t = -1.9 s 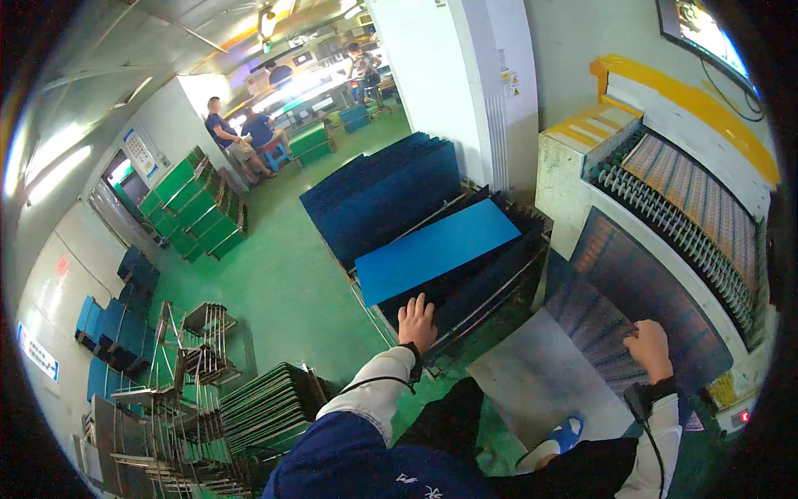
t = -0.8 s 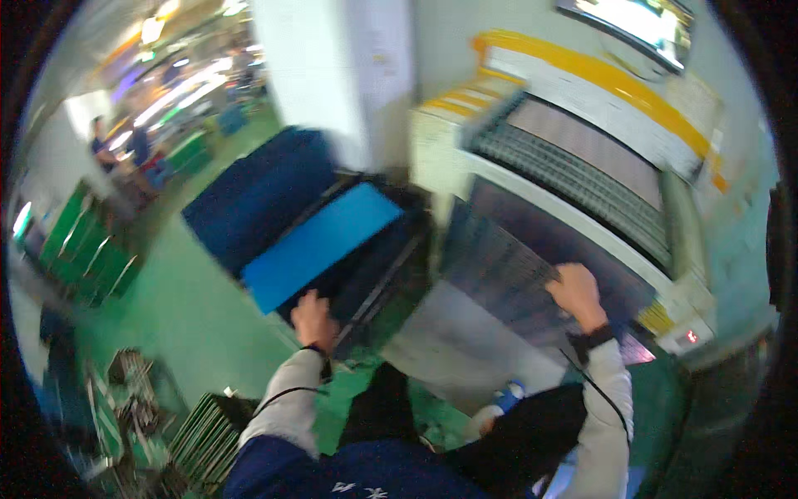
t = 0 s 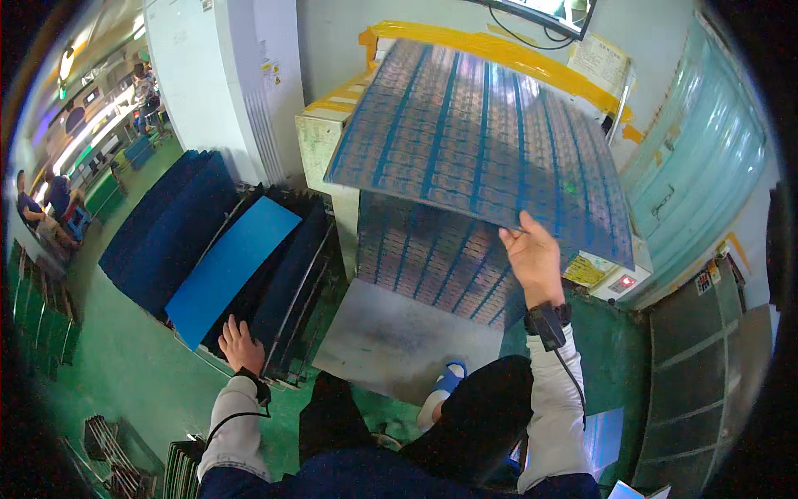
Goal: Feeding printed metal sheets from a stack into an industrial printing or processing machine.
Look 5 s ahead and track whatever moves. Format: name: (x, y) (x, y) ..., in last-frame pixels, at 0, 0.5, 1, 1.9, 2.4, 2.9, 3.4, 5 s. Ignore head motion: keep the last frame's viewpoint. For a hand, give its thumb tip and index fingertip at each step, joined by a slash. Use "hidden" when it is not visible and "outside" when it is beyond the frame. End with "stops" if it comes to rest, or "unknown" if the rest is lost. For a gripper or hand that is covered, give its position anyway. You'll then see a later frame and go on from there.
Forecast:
printed metal sheet with blue stripes: (480, 143) (471, 174) (472, 166) (479, 153) (477, 141) stops
printed metal sheet with blue stripes: (430, 259) (430, 259) (430, 259) (430, 259) (430, 259) (430, 259) (448, 239) (380, 287)
right hand: (529, 214)/(523, 210) (498, 217)/(495, 217) (487, 213)/(484, 211) (483, 195)/(469, 199) (469, 235)/(475, 207) (475, 238)/(473, 211) (475, 245)/(473, 219) (454, 273)/(459, 267)

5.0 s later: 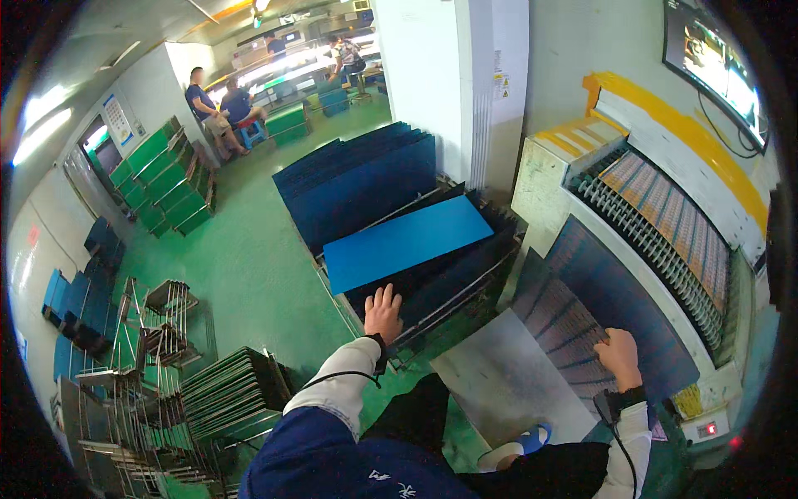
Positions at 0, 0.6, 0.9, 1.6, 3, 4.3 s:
printed metal sheet with blue stripes: (567, 331) (601, 304) (642, 251) (640, 257) (658, 259) (663, 247)
right hand: (598, 346)/(604, 343) (652, 335)/(657, 340) (685, 333)/(693, 321) (652, 329)/(647, 327) (651, 313)/(644, 307) (616, 329)/(636, 310)

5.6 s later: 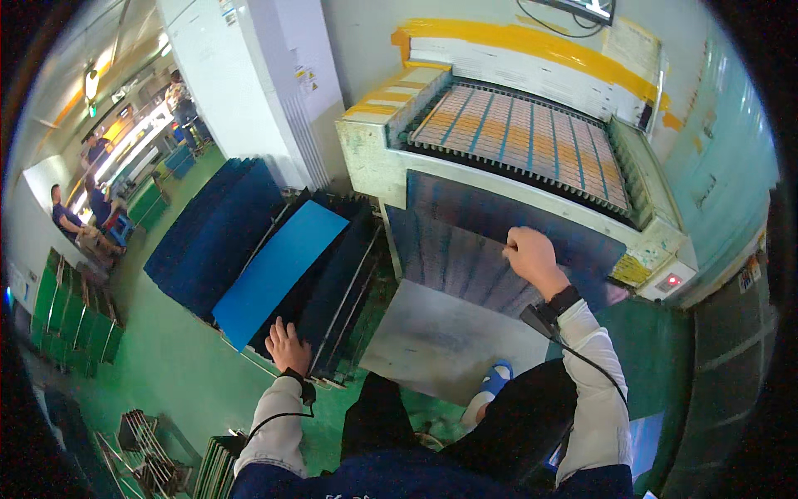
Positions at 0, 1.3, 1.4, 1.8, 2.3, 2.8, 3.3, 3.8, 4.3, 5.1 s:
printed metal sheet with blue stripes: (480, 268) (481, 262) (482, 251) (513, 162) (521, 174) (513, 185) (512, 180) (515, 178) (516, 173) (513, 162)
right hand: (505, 252)/(512, 246) (514, 263)/(524, 260) (526, 259)/(538, 256) (584, 230)/(590, 218) (566, 233)/(563, 233) (550, 237)/(547, 238) (540, 237)/(536, 239) (537, 230)/(533, 235) (538, 221)/(532, 224) (538, 204)/(531, 207)

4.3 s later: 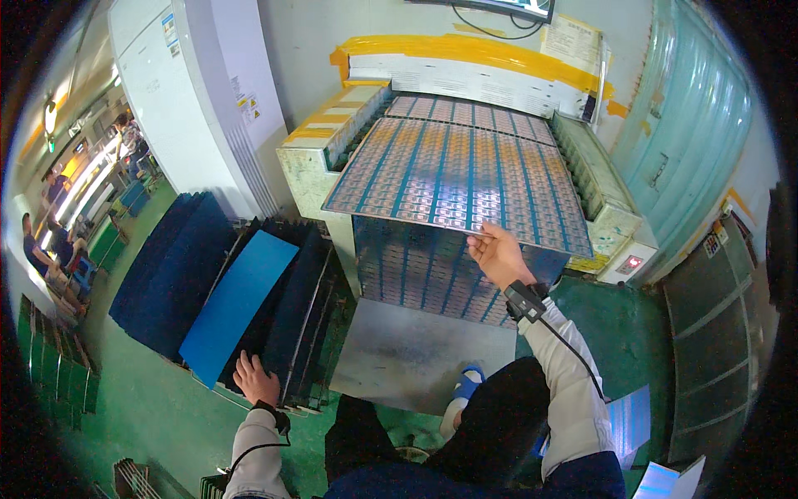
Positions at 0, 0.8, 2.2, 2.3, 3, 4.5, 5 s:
printed metal sheet with blue stripes: (459, 177) (457, 164) (471, 116) stops
printed metal sheet with blue stripes: (430, 268) (430, 268) (447, 261) (447, 261) (417, 288) (458, 184) (456, 195)
right hand: (486, 221)/(479, 225) (484, 205)/(477, 209) (469, 244)/(468, 228) (470, 244)/(469, 230) (448, 286)/(454, 283) (503, 236)/(500, 236) (486, 247)/(480, 249)

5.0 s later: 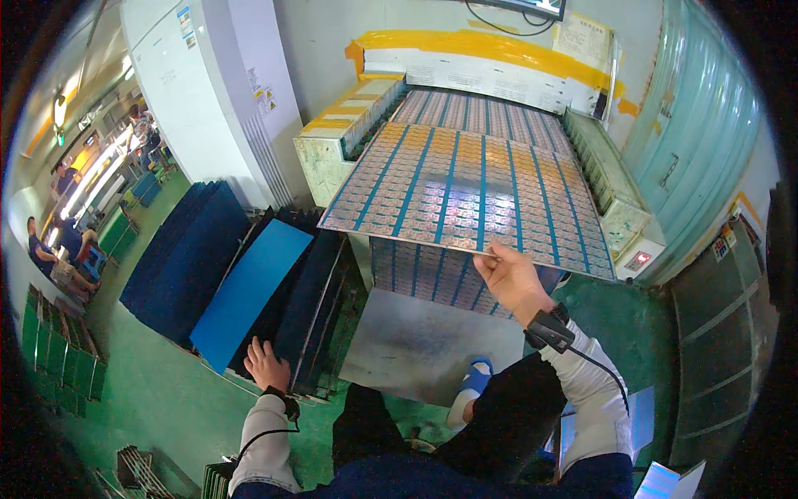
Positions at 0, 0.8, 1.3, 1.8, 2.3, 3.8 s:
printed metal sheet with blue stripes: (468, 190) (467, 186) (470, 182) (472, 174) (473, 165) (468, 138)
right hand: (496, 239)/(490, 241) (491, 234)/(485, 238) (494, 228)/(486, 233) (498, 224)/(489, 226) (493, 216)/(485, 216) (494, 231)/(495, 213)

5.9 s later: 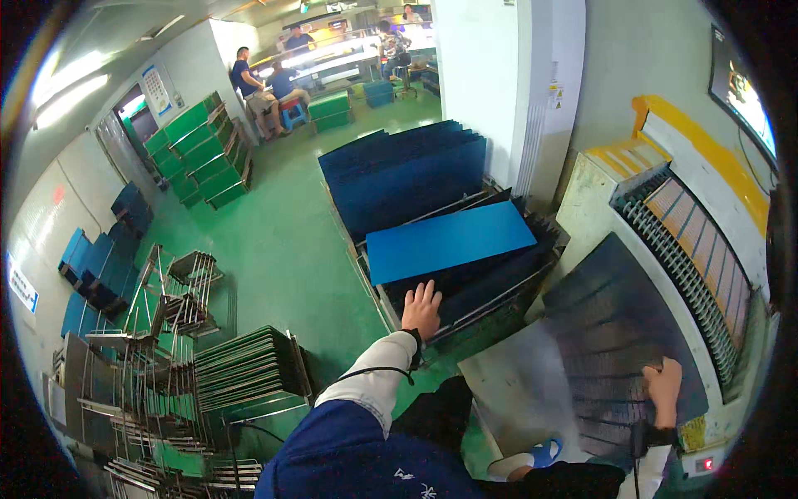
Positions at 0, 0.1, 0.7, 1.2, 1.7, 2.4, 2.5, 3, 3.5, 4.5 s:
printed metal sheet with blue stripes: (611, 349) (627, 333) (692, 278) (686, 302) (673, 309) (682, 309) stops
left hand: (436, 314)/(440, 292) (440, 312)/(445, 292) (438, 313)/(443, 293) (437, 314)/(441, 292) (440, 313)/(444, 299) (423, 314)/(425, 291) (424, 316)/(426, 293) (426, 326)/(427, 304) (419, 331)/(421, 311) (420, 336)/(421, 316)
right hand: (647, 373)/(654, 370) (673, 375)/(681, 372) (709, 391)/(710, 380) (692, 373)/(685, 369) (661, 376)/(660, 370) (660, 349)/(650, 348) (659, 346)/(650, 345) (660, 343)/(653, 343) (659, 342)/(651, 342) (632, 368)/(646, 352)

